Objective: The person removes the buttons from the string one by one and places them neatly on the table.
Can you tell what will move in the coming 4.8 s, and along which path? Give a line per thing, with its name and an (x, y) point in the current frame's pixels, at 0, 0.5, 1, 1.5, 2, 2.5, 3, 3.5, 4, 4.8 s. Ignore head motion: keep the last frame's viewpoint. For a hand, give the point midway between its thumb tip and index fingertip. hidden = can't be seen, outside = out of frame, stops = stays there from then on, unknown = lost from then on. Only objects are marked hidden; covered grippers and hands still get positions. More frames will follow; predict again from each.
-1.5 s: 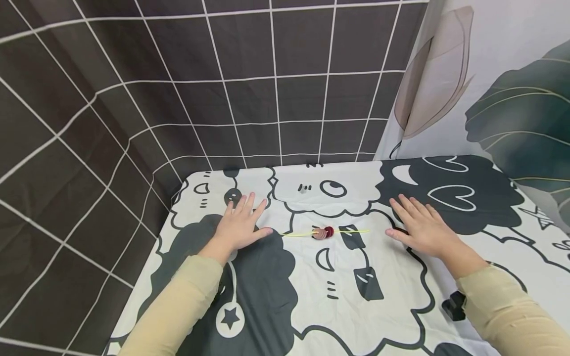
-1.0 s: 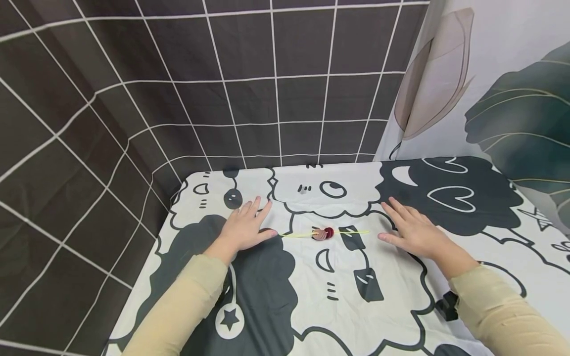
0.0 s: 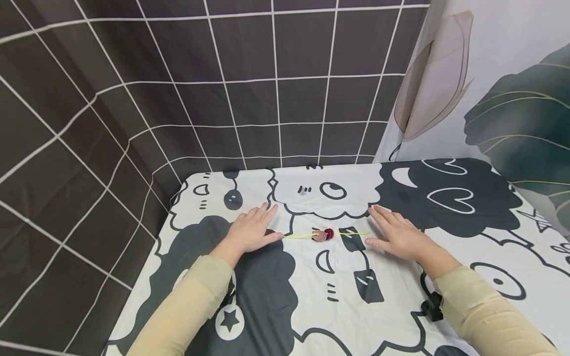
right hand: (373, 225) (370, 227) (363, 230) (360, 231) (356, 232) (354, 232) (351, 232) (347, 236) (340, 237) (334, 236)

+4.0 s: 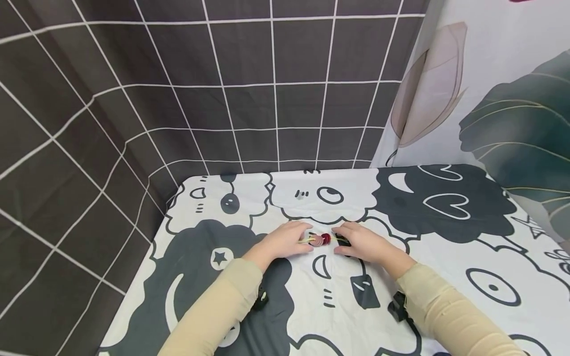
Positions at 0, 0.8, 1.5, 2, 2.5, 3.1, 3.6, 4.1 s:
yellow string: (322, 239) (319, 240) (318, 241) (317, 240) (316, 237) (318, 231) stops
bright red button: (326, 238) (326, 239) (324, 240) (323, 240) (322, 237) (325, 231) stops
bunch of pink and brown buttons: (315, 240) (316, 241) (316, 241) (314, 240) (314, 236) (315, 230) stops
left hand: (316, 237) (321, 242) (321, 245) (320, 245) (322, 240) (327, 233) stops
right hand: (337, 242) (331, 241) (327, 244) (325, 244) (324, 240) (326, 233) stops

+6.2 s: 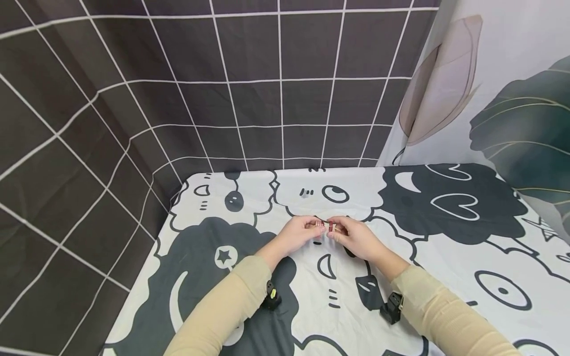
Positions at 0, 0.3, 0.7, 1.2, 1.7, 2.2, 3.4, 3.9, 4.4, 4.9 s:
bright red button: (331, 227) (332, 227) (334, 226) (336, 227) (339, 225) (343, 225) (348, 225) (351, 225) (355, 226) (357, 226)
left hand: (330, 229) (329, 229) (328, 228) (325, 227) (325, 226) (323, 225) stops
right hand: (331, 229) (332, 228) (334, 228) (337, 227) (340, 226) (344, 226) (350, 226) (353, 225) (357, 226) (359, 225)

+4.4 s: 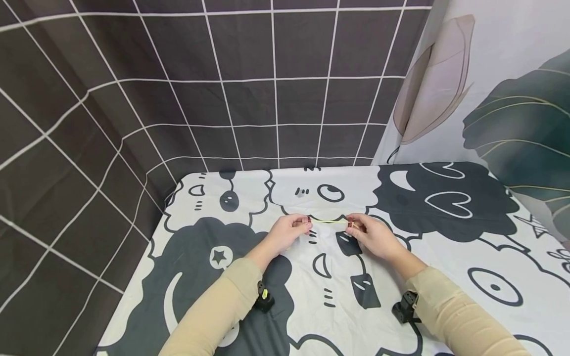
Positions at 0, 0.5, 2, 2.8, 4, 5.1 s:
yellow string: (327, 222) (327, 222) (327, 233) stops
bright red button: (350, 224) (352, 225) (365, 222) (365, 223) (367, 226) (367, 228)
right hand: (352, 224) (354, 224) (367, 225) (367, 226) (371, 229) (371, 230)

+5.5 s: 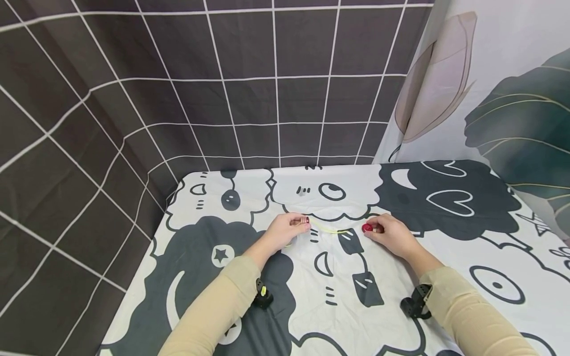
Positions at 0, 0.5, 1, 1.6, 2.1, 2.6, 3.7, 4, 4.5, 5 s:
right hand: (372, 230) (372, 231) (371, 229) (366, 225) (360, 224) (353, 224) (335, 225) (333, 224) (328, 224) (321, 226)

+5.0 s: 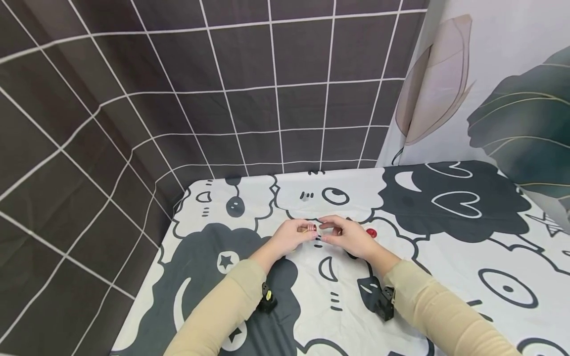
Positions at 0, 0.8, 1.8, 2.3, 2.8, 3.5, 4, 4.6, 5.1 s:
dark red button: (315, 227) (317, 226) (321, 229) (324, 229) (328, 229) (335, 228) (339, 227) (342, 226) (347, 225)
right hand: (324, 230) (321, 231) (324, 230) (327, 231) (331, 231) (337, 229) (341, 230) (345, 228) (349, 228)

